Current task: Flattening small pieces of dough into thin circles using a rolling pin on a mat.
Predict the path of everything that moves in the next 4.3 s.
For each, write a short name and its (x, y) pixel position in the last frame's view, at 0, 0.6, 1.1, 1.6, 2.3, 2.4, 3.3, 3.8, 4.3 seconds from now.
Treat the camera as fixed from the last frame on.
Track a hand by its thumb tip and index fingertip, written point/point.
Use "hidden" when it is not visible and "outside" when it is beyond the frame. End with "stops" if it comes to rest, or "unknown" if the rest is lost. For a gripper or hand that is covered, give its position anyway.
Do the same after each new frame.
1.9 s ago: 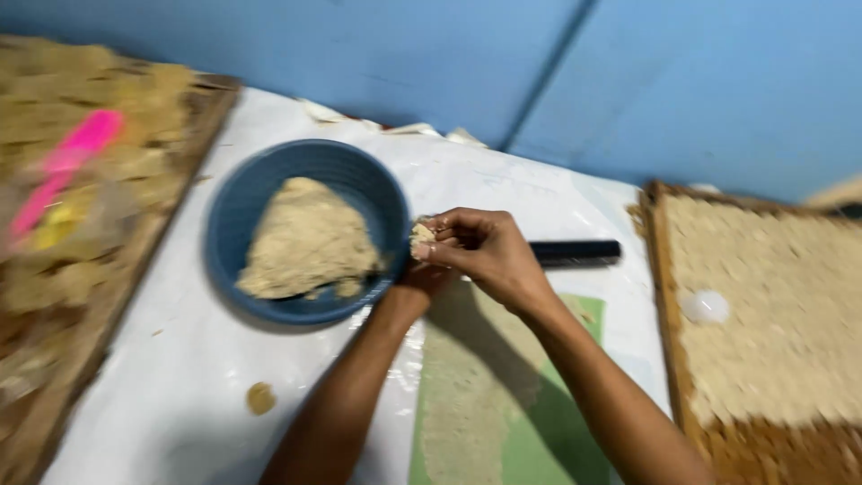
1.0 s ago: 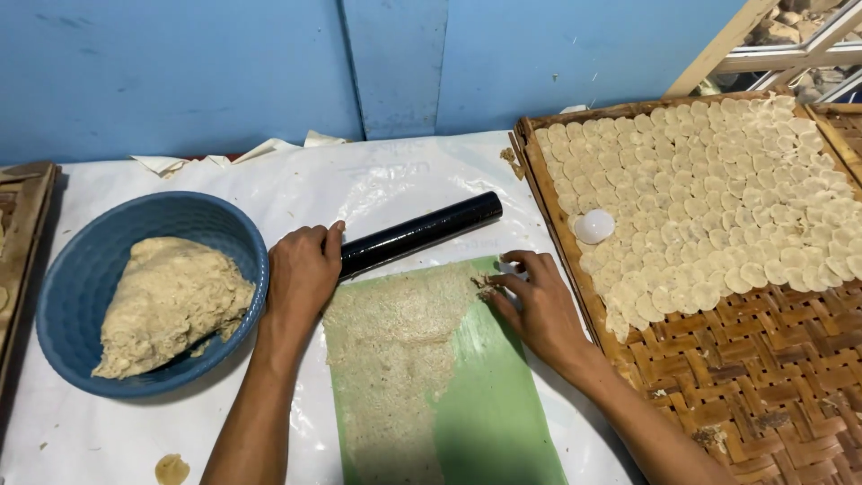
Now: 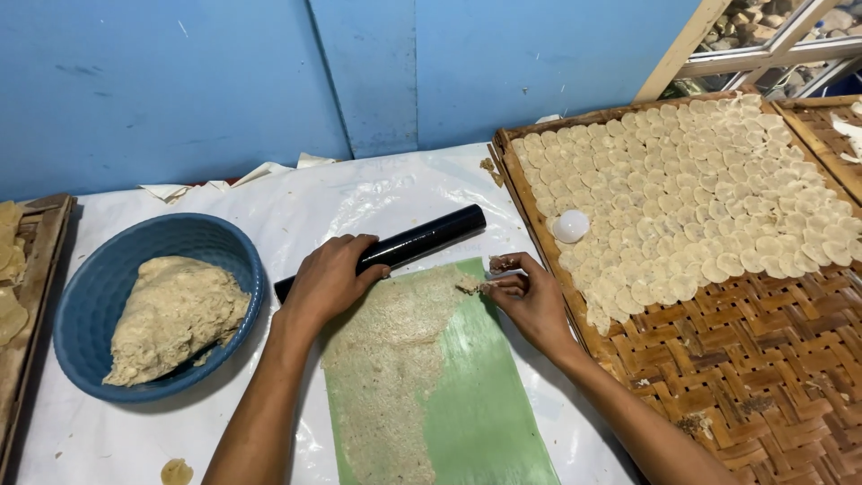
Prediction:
black rolling pin: (381, 253) (404, 284) (391, 294) (402, 336) (398, 301) (395, 308) (396, 319) (390, 299) (406, 350)
left hand: (379, 272)/(374, 246) (401, 302)/(403, 266) (403, 313)/(406, 273) (405, 372)/(411, 338) (412, 317)/(409, 276) (411, 328)/(405, 288) (409, 337)/(406, 299) (420, 305)/(391, 265) (423, 371)/(412, 342)
right hand: (490, 291)/(496, 268) (495, 244)/(498, 227) (456, 271)/(463, 230) (488, 382)/(492, 323) (462, 272)/(457, 241) (463, 290)/(464, 247) (471, 323)/(473, 283) (454, 288)/(457, 246) (512, 371)/(499, 335)

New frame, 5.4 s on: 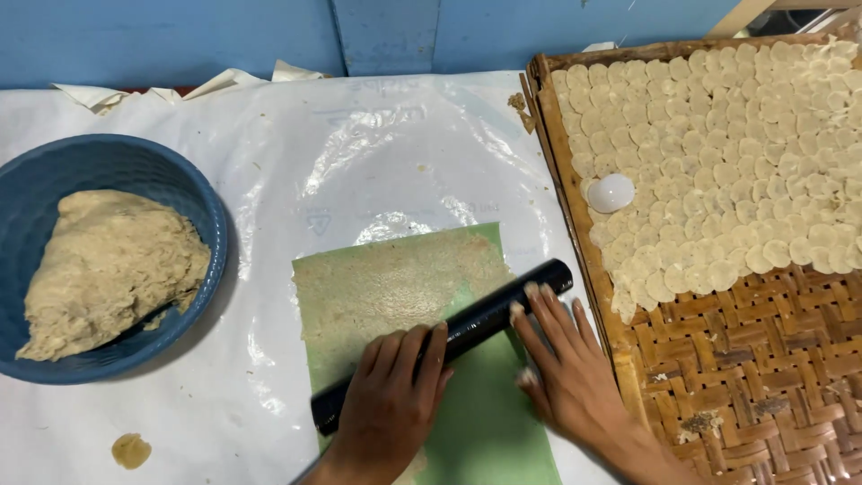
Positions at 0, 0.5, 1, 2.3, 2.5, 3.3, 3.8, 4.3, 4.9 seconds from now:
black rolling pin: (442, 344) (429, 328) (408, 269) (405, 264) (406, 238) (419, 183) (408, 175) stops
small piece of dough: (486, 266) (486, 266) (486, 266) (486, 266) (486, 266) (486, 266) (470, 176) (503, 247) (502, 236)
left hand: (450, 369)/(441, 324) (426, 337)/(425, 303) (427, 265)/(394, 217) (456, 282)/(420, 219) (453, 224)/(414, 177) (415, 163)/(406, 168) (410, 143)/(393, 168) (411, 143)/(394, 171) (415, 157)/(401, 168)
right hand: (516, 371)/(517, 309) (539, 317)/(533, 275) (480, 257)/(485, 209) (468, 257)/(481, 206) (459, 197)/(473, 163) (509, 144)/(503, 139) (488, 194)/(477, 180) (515, 256)/(508, 245) (519, 249)/(514, 238)

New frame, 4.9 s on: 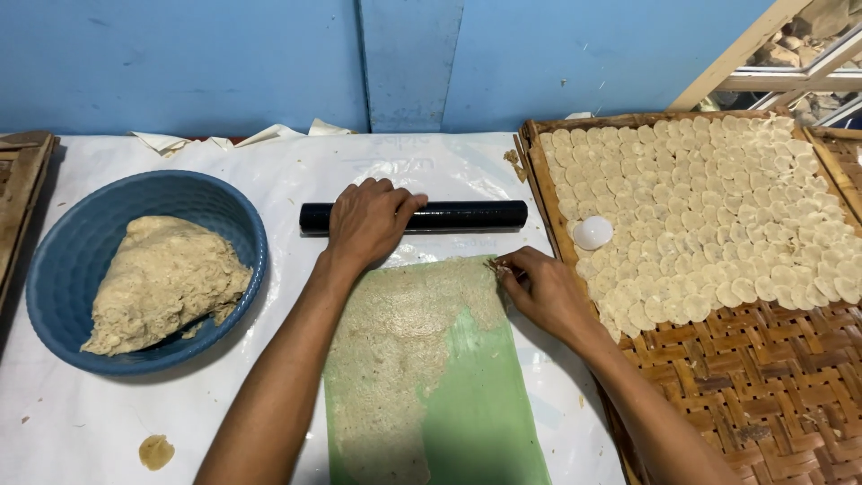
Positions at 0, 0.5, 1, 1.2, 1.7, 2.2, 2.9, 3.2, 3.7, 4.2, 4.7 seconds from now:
black rolling pin: (414, 216) (422, 237) (428, 286) (423, 317) (430, 326) (419, 277) (412, 224) (417, 244) (428, 295) (455, 362) (397, 317)
small piece of dough: (494, 267) (492, 270) hidden hidden hidden hidden hidden hidden hidden hidden (517, 308)
left hand: (419, 198)/(406, 209) (436, 253)/(428, 215) (446, 309)/(446, 260) (451, 375)/(440, 322) (431, 336)/(435, 302) (437, 265)/(415, 227) (406, 236)/(396, 201) (410, 269)/(403, 226) (429, 322)/(398, 274) (458, 394)/(443, 348) (398, 372)/(373, 322)
right hand: (510, 279)/(505, 270) (544, 249)/(537, 233) (492, 248)/(497, 209) (497, 315)/(513, 262) (503, 335)/(507, 287) (459, 264)/(466, 226) (517, 222)/(512, 209) (527, 228)/(523, 211) (432, 258)/(438, 215) (515, 419)/(505, 350) (530, 345)/(528, 310)

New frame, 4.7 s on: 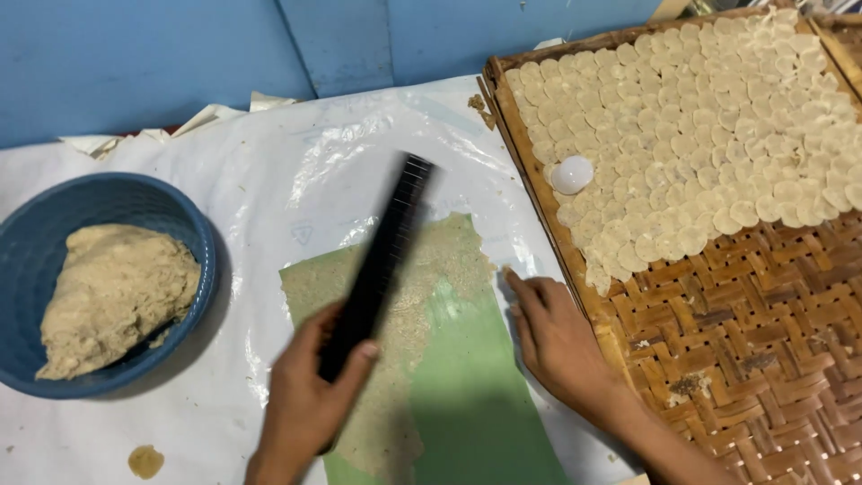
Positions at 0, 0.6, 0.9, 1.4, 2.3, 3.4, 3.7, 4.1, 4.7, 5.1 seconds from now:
black rolling pin: (368, 296) (290, 273) (284, 278) (283, 278) (285, 280) (343, 260) (378, 268) (404, 267) (398, 286) (388, 255)
small piece of dough: (497, 272) (488, 257) (487, 244) (502, 244) (473, 221) (466, 225) hidden hidden hidden hidden
left hand: (374, 354)/(345, 304) (291, 325)/(288, 289) (285, 328)/(283, 292) (283, 326)/(283, 291) (288, 326)/(288, 290) (333, 328)/(314, 276) (371, 302)/(355, 247) (397, 285)/(405, 247) (413, 317)/(393, 267) (409, 243)/(362, 202)
right hand: (513, 310)/(509, 273) (517, 292)/(491, 255) (510, 276)/(491, 239) (498, 245)/(512, 251) (477, 233)/(472, 215) (484, 245)/(471, 229) (523, 224)/(525, 195) (474, 207)/(473, 173) (483, 276)/(475, 231) (435, 197)/(446, 166)

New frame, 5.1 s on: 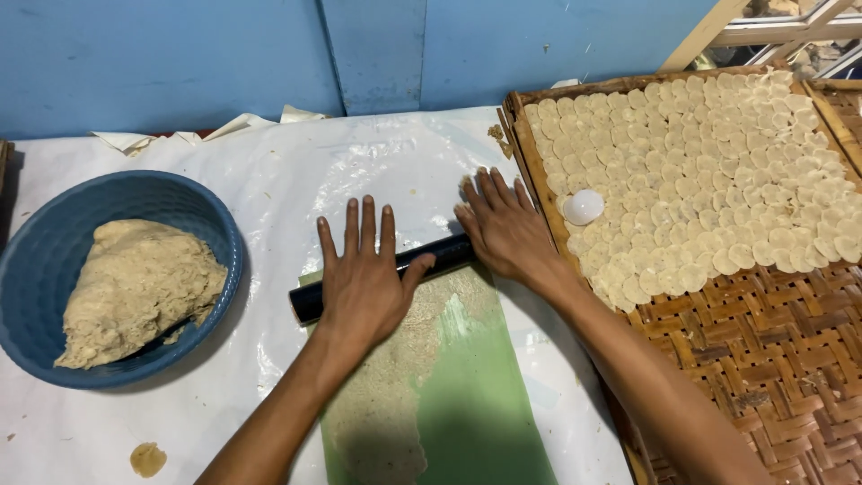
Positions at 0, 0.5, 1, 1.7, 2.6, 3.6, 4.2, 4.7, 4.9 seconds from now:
black rolling pin: (408, 267) (414, 239) (418, 260) (431, 346) (280, 357) (280, 366) stops
small piece of dough: hidden hidden hidden hidden (446, 224) (452, 243) (449, 253) stops
left hand: (433, 255)/(387, 214) (403, 263)/(385, 223) (411, 283)/(404, 242) (425, 369)/(413, 325) (278, 418)/(268, 383) stops
right hand: (456, 215)/(466, 186) (490, 131)/(480, 116) (440, 203)/(442, 169) (530, 263)/(525, 239) (448, 234)/(448, 224) (461, 246)/(455, 242) (450, 264)/(455, 250) (455, 266)/(450, 256) (456, 261)/(457, 260)

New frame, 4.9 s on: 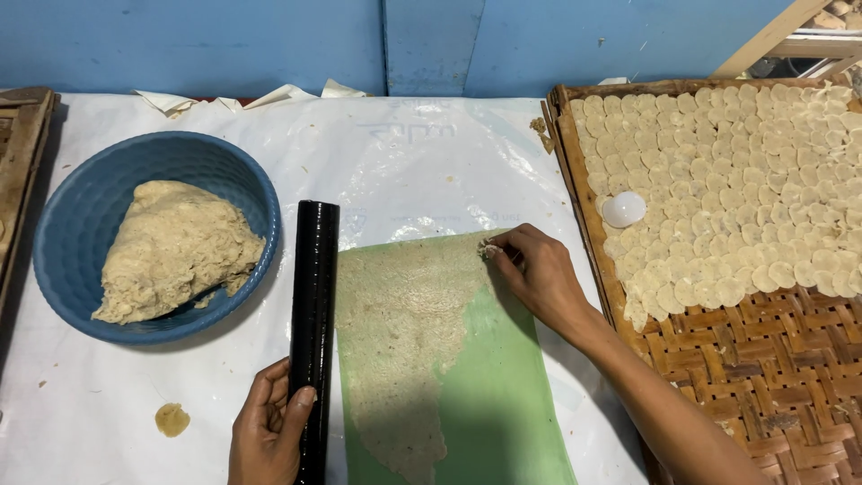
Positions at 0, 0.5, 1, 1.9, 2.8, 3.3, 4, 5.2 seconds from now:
black rolling pin: (312, 345) (312, 345) (320, 342) (437, 261) (464, 329) (450, 272) (458, 296) (392, 256)
left hand: (306, 398)/(300, 364) (307, 398)/(302, 362) (316, 398)/(307, 359) (435, 277)/(436, 241) (445, 335)/(448, 302) (446, 305)/(418, 242) (399, 313)/(410, 276) (364, 286)/(349, 261)
right hand: (494, 254)/(495, 253) (484, 257)/(493, 241) (485, 254)/(493, 245) (512, 222)/(516, 194) (559, 294)/(547, 240) (478, 224)/(494, 176) (488, 444)/(488, 412) (270, 227)/(280, 228)

